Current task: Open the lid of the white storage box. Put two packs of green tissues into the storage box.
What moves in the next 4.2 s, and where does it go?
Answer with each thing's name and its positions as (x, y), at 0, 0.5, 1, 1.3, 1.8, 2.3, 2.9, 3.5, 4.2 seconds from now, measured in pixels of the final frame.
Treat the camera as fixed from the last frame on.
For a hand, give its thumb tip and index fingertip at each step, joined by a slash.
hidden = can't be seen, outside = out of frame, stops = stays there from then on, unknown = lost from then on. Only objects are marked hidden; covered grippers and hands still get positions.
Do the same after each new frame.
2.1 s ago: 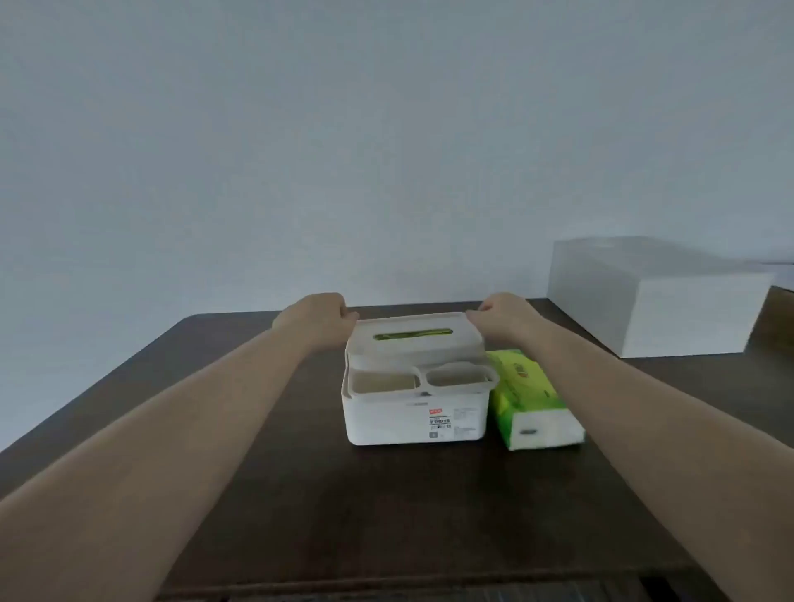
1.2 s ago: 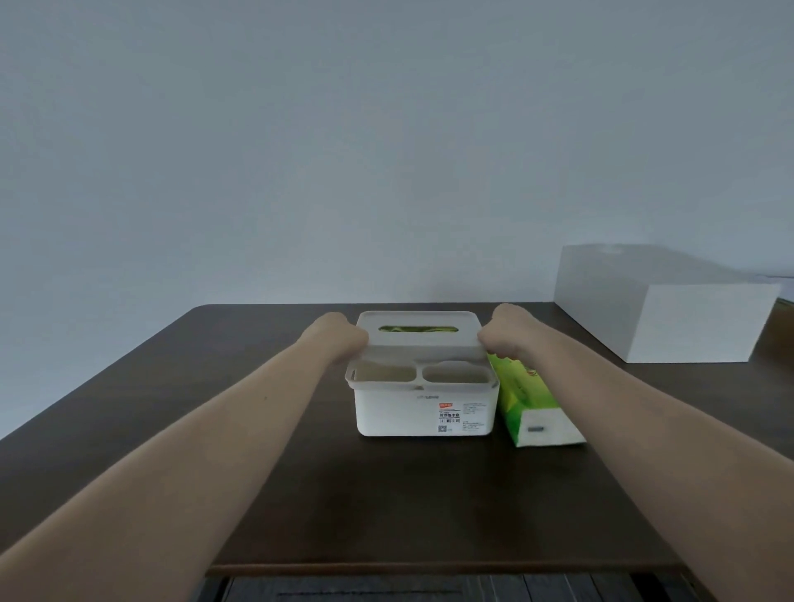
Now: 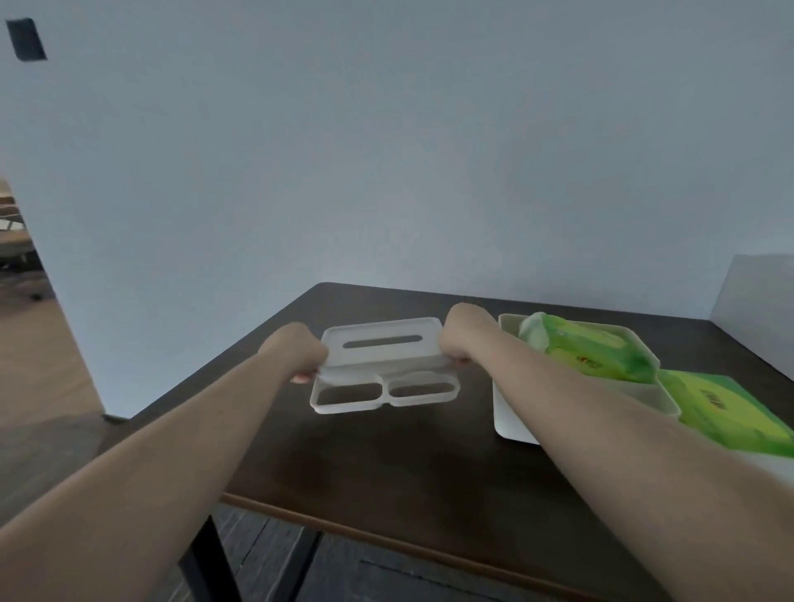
white slotted box lid: (385, 364) (374, 384) (402, 383) stops
green tissue pack: (588, 348) (588, 348) (588, 348) (588, 348) (588, 348) (603, 337) (541, 283) (492, 323) (494, 337)
green tissue pack: (729, 420) (729, 420) (729, 420) (729, 420) (729, 420) (742, 435) (710, 303) (589, 319) (597, 341)
left hand: (302, 363)/(311, 367) (297, 385)/(303, 386) (328, 343)/(324, 354) (402, 325)/(402, 331) (553, 312)/(525, 326) (535, 304)/(539, 312) (485, 259)/(480, 267) (461, 318)/(457, 329) (426, 309)/(425, 312)
right hand: (463, 351)/(464, 360) (450, 380)/(448, 387) (463, 350)/(460, 362) (544, 317)/(549, 325) (706, 376)/(706, 360) (677, 423)/(697, 368) (654, 308)/(682, 255) (587, 350)/(535, 290) (561, 345)/(535, 303)

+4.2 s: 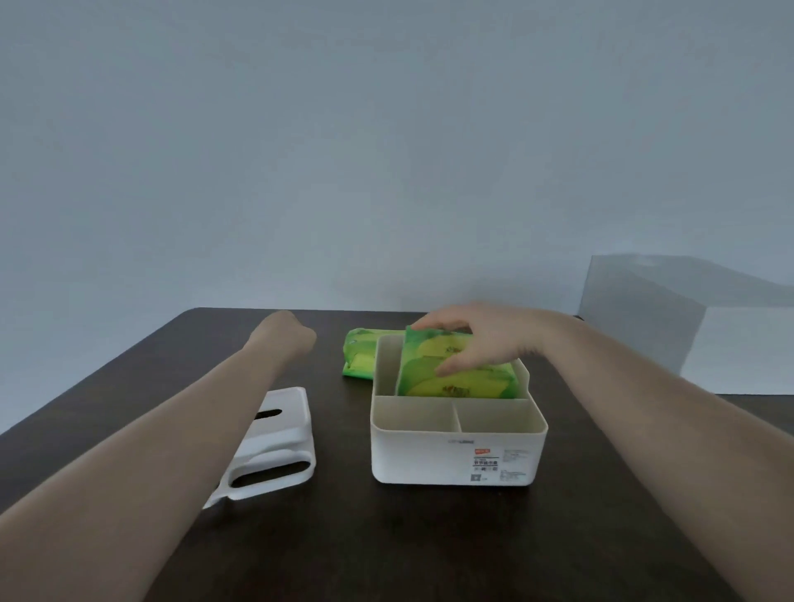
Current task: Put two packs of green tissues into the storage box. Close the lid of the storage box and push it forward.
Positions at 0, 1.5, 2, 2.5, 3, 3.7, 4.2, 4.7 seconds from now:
white slotted box lid: (268, 438) (207, 413) (437, 351) (486, 385) (473, 387) (470, 384) (470, 385) (476, 395)
left hand: (299, 337)/(300, 340) (174, 382)/(176, 391) (327, 318)/(328, 317) (373, 340)/(375, 350) (355, 352)/(363, 351) (364, 359)/(372, 361) (370, 355)/(383, 367) (406, 360)/(381, 390)
right hand: (433, 370)/(408, 324) (347, 350)/(346, 361) (502, 325)/(497, 332) (542, 362)/(545, 369) (530, 362)/(532, 368) (528, 361)/(525, 372) (520, 346)/(516, 372) (509, 354)/(513, 382)

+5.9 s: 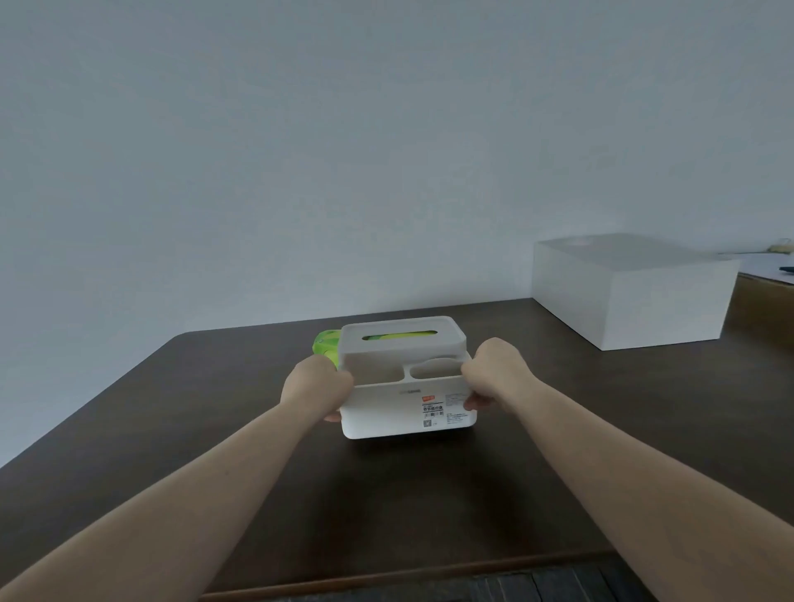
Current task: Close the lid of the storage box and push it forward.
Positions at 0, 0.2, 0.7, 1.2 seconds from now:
white slotted box lid: (402, 349) (433, 332) (497, 288) (506, 279)
white storage box: (407, 393) (439, 372) (504, 316) (511, 302)
green tissue pack: (401, 335) (440, 312) (502, 266) (506, 262)
left hand: (334, 377)/(339, 397) (370, 354)/(371, 373) (450, 308)/(452, 318) (469, 296)/(471, 305)
right hand: (482, 378)/(474, 384) (510, 358)/(500, 362) (548, 307)/(543, 308) (556, 296)/(552, 298)

